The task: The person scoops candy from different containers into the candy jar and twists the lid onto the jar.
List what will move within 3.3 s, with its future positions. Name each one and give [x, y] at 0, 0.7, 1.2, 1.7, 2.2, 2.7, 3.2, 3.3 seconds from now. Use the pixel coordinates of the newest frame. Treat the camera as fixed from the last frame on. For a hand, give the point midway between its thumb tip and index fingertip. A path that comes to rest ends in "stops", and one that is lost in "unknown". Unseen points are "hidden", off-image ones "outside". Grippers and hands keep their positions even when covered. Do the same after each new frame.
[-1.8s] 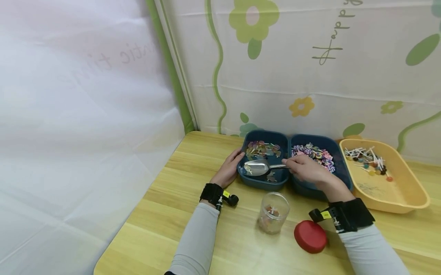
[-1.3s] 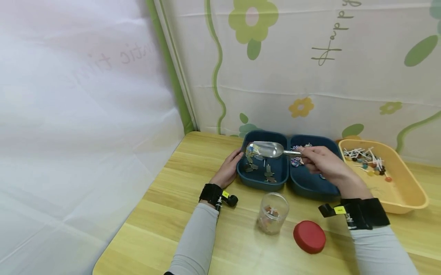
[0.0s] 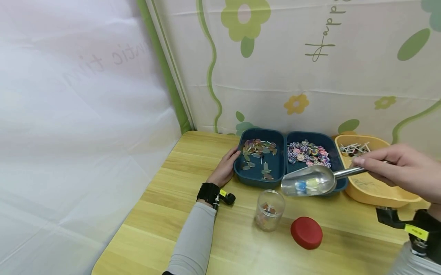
metal scoop: [314, 183] [296, 162] [263, 161] [262, 154] [253, 165] [255, 160] [256, 158] [257, 157]
right hand: [361, 167] [339, 158] [289, 161] [282, 165] [282, 167] [288, 163] stops

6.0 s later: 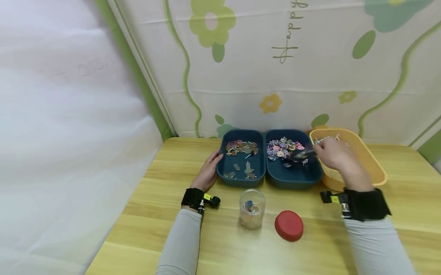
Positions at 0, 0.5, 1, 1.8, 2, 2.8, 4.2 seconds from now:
metal scoop: [298, 156] [285, 150] [284, 153] [284, 160] [285, 160] [300, 143] [287, 187]
right hand: [321, 153] [305, 157] [309, 160] [308, 164] [310, 164] [330, 153] [317, 177]

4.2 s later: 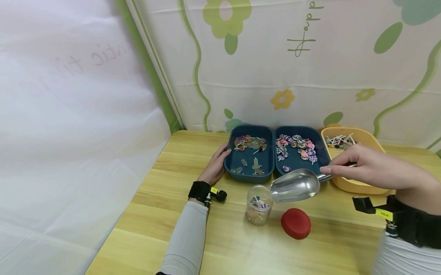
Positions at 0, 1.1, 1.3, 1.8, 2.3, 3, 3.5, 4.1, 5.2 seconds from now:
metal scoop: [298, 186] [317, 169] [298, 166] [295, 151] [294, 154] [299, 149] [297, 162] [295, 189] [295, 190]
right hand: [332, 177] [336, 165] [321, 165] [317, 157] [319, 159] [327, 157] [336, 165] [337, 181] [335, 182]

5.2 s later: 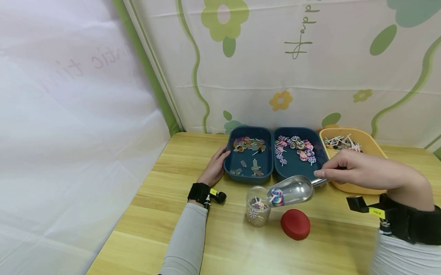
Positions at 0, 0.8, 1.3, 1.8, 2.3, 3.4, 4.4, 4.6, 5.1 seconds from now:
metal scoop: [294, 191] [298, 187] [324, 169] [293, 160] [291, 152] [291, 155] [295, 162] stops
right hand: [333, 182] [339, 180] [367, 168] [316, 161] [310, 157] [309, 159] [320, 166] [318, 167] [324, 168]

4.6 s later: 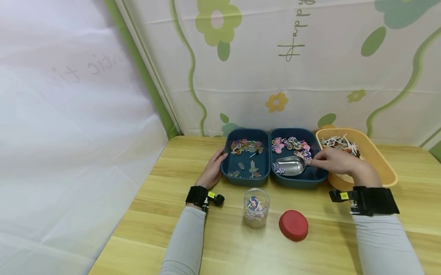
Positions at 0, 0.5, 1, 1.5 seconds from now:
metal scoop: [291, 166] [294, 164] [298, 156] [295, 150]
right hand: [314, 168] [320, 168] [323, 163] [326, 157]

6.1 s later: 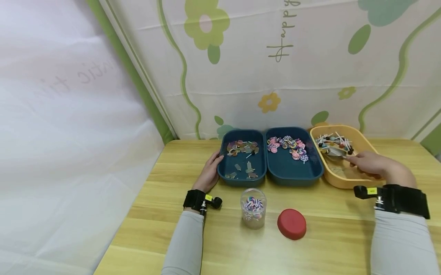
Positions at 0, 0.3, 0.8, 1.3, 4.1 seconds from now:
metal scoop: [336, 150] [337, 149] [342, 141] [341, 141] hidden
right hand: [351, 164] [354, 164] [363, 156] [374, 153] unknown

